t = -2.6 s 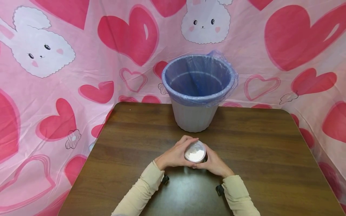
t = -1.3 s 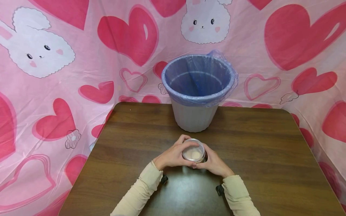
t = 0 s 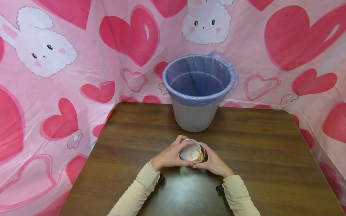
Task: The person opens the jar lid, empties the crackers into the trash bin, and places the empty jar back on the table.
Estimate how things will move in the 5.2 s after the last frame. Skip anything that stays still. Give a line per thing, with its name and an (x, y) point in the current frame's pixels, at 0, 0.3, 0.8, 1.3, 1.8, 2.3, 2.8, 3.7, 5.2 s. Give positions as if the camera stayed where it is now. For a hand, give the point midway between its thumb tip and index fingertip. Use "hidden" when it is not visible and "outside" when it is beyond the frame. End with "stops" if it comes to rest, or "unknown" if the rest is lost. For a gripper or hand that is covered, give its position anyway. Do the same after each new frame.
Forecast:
translucent round plastic lid: (190, 150) (189, 150) (188, 150) (187, 150) (186, 150) (186, 150) (185, 150) (182, 150) (177, 148)
left hand: (195, 156) (193, 154) (192, 153) (190, 153) (190, 153) (189, 153) (188, 153) (185, 153) (180, 152)

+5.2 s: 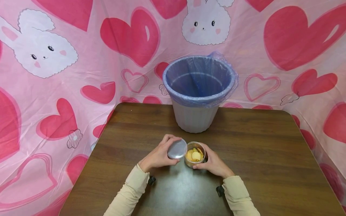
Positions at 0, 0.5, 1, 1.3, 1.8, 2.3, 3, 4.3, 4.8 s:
translucent round plastic lid: (177, 149) (175, 148) (173, 148) (172, 148) (170, 149) (168, 151) (163, 152) (153, 153) (151, 154)
left hand: (180, 152) (178, 151) (176, 151) (175, 151) (174, 151) (171, 152) (165, 153) (155, 155) (152, 156)

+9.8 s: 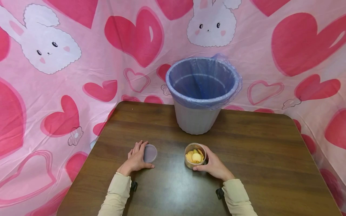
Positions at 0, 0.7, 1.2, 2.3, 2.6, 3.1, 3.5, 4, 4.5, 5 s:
left hand: (150, 155) (152, 135) (157, 117) (171, 84) (179, 81) (182, 78) stops

